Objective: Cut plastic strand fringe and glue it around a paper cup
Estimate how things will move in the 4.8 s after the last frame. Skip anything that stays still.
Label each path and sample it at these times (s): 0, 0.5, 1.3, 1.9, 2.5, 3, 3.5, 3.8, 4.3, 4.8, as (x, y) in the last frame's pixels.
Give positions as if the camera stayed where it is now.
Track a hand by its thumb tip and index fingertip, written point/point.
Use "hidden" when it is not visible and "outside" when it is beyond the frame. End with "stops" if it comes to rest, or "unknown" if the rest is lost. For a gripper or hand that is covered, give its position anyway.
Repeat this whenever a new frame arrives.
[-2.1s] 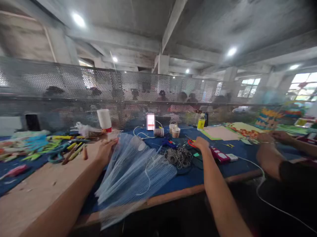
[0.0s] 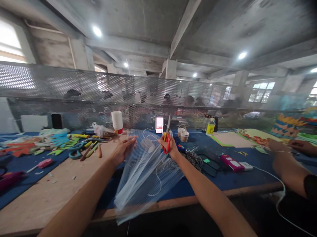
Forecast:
translucent white pleated mesh sheet: (144, 174) (146, 172) (148, 168) (149, 169) (149, 168) (150, 167) (149, 167) (146, 168) (132, 174) (131, 177)
red-handled scissors: (167, 136) (170, 135) (174, 134) (174, 133) (175, 133) (174, 133) (174, 133) (171, 135) (157, 146) (155, 148)
right hand: (158, 140)/(162, 139) (161, 137)/(165, 137) (165, 134)/(168, 135) (166, 134)/(170, 134) (166, 134)/(170, 134) (166, 135)/(170, 134) (166, 135)/(170, 134) (163, 136)/(167, 136) (150, 152)/(153, 148) (149, 153)/(152, 150)

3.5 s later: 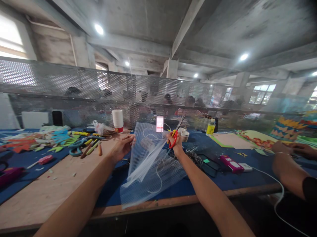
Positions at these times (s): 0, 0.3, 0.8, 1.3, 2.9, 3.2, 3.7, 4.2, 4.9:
translucent white pleated mesh sheet: (149, 166) (146, 166) (132, 173) (131, 176) (136, 170) (143, 165) (141, 166) (141, 166) (140, 157)
red-handled scissors: (175, 133) (172, 134) (158, 145) (156, 147) (165, 139) (170, 136) (169, 136) (167, 136) (164, 139)
right hand: (167, 134)/(170, 134) (164, 136)/(168, 135) (151, 151)/(154, 147) (150, 151)/(152, 149) (159, 141)/(161, 140) (164, 137)/(167, 137) (161, 138)/(164, 137) (160, 139)/(163, 138) (156, 142)/(160, 141)

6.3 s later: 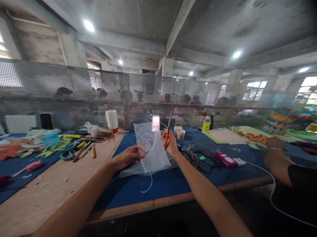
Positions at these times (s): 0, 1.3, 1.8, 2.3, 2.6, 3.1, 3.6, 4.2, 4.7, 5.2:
translucent white pleated mesh sheet: (149, 151) (143, 152) (142, 149) (135, 139) (133, 134) (136, 136) (149, 140) (149, 143) (145, 145) (143, 144)
red-handled scissors: (167, 134) (164, 135) (161, 139) (162, 138) (163, 138) (162, 138) (166, 136) (169, 134) (166, 135) (164, 136)
right hand: (160, 136)/(164, 135) (156, 140)/(160, 138) (153, 144)/(157, 141) unknown

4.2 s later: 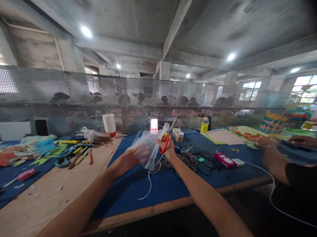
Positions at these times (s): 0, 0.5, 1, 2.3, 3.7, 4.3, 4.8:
translucent white pleated mesh sheet: (147, 147) (143, 148) (141, 147) (142, 155) (137, 150) (136, 153) (137, 156)
left hand: (138, 148)/(145, 145) (142, 155)/(146, 149) (143, 152)/(143, 151) (112, 135)/(122, 134) (135, 149)/(134, 144) (135, 149)/(136, 146) (139, 155)/(142, 152)
right hand: (155, 139)/(163, 137) (152, 141)/(159, 139) (149, 144)/(156, 140) (155, 142)/(159, 138) (154, 140)/(159, 139) stops

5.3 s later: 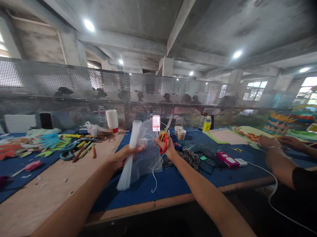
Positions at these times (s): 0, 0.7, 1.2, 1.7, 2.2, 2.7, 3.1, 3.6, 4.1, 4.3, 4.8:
translucent white pleated mesh sheet: (139, 151) (139, 148) (138, 145) stops

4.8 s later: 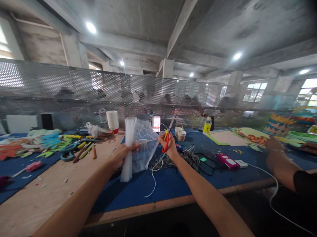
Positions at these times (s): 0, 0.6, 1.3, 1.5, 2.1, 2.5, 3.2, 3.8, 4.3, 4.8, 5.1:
translucent white pleated mesh sheet: (138, 146) (134, 144) (136, 143) (136, 143) (140, 151) (143, 152) (143, 146) (142, 145) stops
red-handled scissors: (167, 136) (162, 139) (166, 137) (166, 137) (164, 138) (167, 137) (171, 136) (172, 135) (172, 135) (175, 134) (176, 133)
left hand: (140, 145)/(137, 149) (138, 141)/(135, 144) (136, 140)/(133, 143) (136, 139)/(133, 142) (147, 150)/(146, 153) (144, 148)/(145, 150) (136, 141)/(133, 141) (131, 141)/(128, 141) (131, 140)/(128, 140) stops
right hand: (158, 138)/(163, 136) (153, 142)/(158, 140) (156, 140)/(162, 138) (157, 139)/(162, 138) (154, 139)/(159, 139) (157, 138)/(162, 138) (160, 136)/(166, 135) (161, 135)/(167, 135) (162, 135)/(167, 136) (165, 133)/(170, 134) (167, 132)/(171, 134)

